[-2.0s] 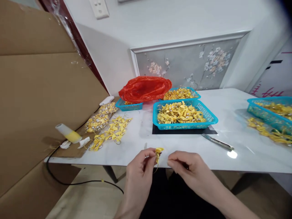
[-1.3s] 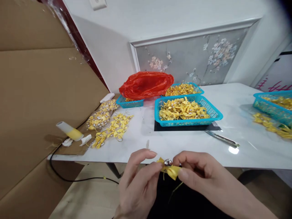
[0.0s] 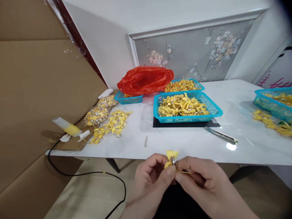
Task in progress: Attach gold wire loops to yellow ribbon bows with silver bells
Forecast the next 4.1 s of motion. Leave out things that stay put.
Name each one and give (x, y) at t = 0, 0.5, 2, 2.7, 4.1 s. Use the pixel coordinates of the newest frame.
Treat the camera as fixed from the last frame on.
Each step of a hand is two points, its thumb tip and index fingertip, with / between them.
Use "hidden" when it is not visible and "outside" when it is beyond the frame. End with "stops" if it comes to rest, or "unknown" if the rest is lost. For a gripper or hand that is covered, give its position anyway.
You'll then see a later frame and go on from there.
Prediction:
yellow ribbon bow with silver bell: (172, 159) (173, 173) (176, 165) (167, 158) (162, 159)
thin gold wire: (183, 172) (185, 165) (181, 184) hidden (171, 178)
left hand: (173, 167)/(172, 171) (167, 172)/(168, 183) (167, 163)/(170, 173) (163, 142)/(163, 159) (162, 155)/(161, 161)
right hand: (171, 174)/(176, 186) (179, 167)/(183, 180) (177, 157)/(183, 178) (172, 165)/(171, 168) (165, 161)/(169, 171)

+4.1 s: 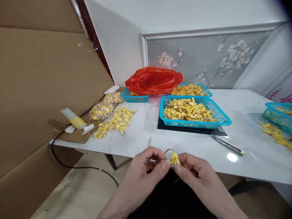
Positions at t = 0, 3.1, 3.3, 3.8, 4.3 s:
yellow ribbon bow with silver bell: (174, 160) (136, 111) stops
thin gold wire: (176, 181) (176, 161) (175, 169) (173, 160) (171, 173)
right hand: (172, 163)/(174, 174) (175, 141)/(168, 139) (174, 147)/(164, 145) (180, 143)/(170, 141) (182, 175)/(186, 194)

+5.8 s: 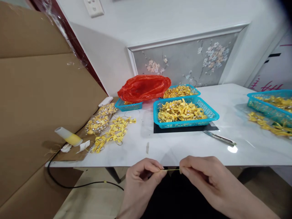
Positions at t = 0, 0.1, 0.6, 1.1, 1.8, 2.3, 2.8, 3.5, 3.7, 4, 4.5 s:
yellow ribbon bow with silver bell: hidden hidden hidden hidden hidden hidden (176, 98) (181, 144) (176, 151) (181, 158) (178, 162)
left hand: (164, 171)/(160, 176) (166, 172)/(158, 178) (168, 171)/(158, 173) (171, 154)/(164, 155) (175, 105)/(172, 103) (179, 95)/(176, 93) (168, 88)/(169, 88) (174, 133)/(173, 128) (172, 138)/(173, 134) (179, 150)/(175, 150) (173, 150)/(173, 163)
right hand: (180, 166)/(189, 184) (180, 168)/(190, 185) (198, 159)/(200, 170) (226, 143)/(221, 145) (249, 133)/(242, 145) unknown

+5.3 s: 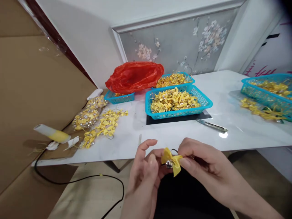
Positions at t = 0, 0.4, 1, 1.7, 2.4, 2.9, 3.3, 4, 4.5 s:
thin gold wire: hidden hidden hidden (199, 164) (187, 171) (180, 176) hidden hidden hidden
yellow ribbon bow with silver bell: (171, 162) (175, 168) (172, 167) (173, 166) (169, 158) (169, 163) (172, 167) (170, 171) (159, 157)
left hand: (158, 155)/(158, 144) (176, 172)/(170, 160) (173, 169)/(167, 156) (166, 167)/(170, 163) (165, 163)/(170, 159) (163, 164)/(167, 161) (172, 170)/(168, 159) (165, 169)/(162, 163) (163, 164)/(157, 160)
right hand: (178, 157)/(182, 172) (180, 157)/(185, 173) (180, 158)/(184, 174) (183, 166)/(182, 167) (176, 163)/(169, 164) (182, 159)/(178, 157) (174, 156)/(178, 169) (189, 165)/(183, 170) (179, 160)/(166, 162)

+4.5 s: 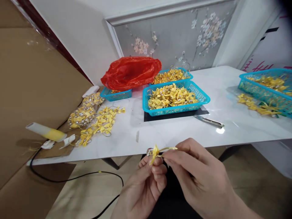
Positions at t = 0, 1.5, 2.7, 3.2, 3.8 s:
yellow ribbon bow with silver bell: (155, 153) (162, 160) (163, 165) stops
left hand: (159, 160)/(154, 157) (160, 160)/(161, 161) (162, 166)/(160, 163) (161, 162)/(160, 164) (162, 163)/(160, 166)
right hand: (175, 157)/(162, 159) (172, 156)/(163, 163) (171, 160)/(163, 168) (171, 161)/(160, 168) (168, 163)/(162, 171)

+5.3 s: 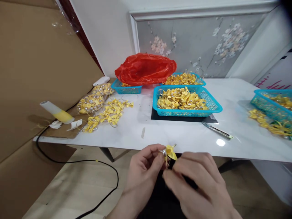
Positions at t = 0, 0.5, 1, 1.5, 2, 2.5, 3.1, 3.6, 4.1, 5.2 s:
thin gold wire: (167, 166) (169, 165) (170, 164) (174, 167) (177, 171) (177, 171) (175, 164) stops
yellow ribbon bow with silver bell: (168, 153) (164, 151) (165, 154) (169, 157) (172, 159) (172, 159) (170, 157) (171, 158) (170, 158) (169, 156)
left hand: (171, 152)/(168, 149) (164, 150)/(161, 148) (163, 152)/(162, 149) (163, 162)/(165, 157) (169, 167)/(166, 162) (171, 166)/(168, 161) (167, 159)/(165, 157) (170, 160)/(167, 156) (172, 165)/(167, 157) (164, 157)/(166, 155)

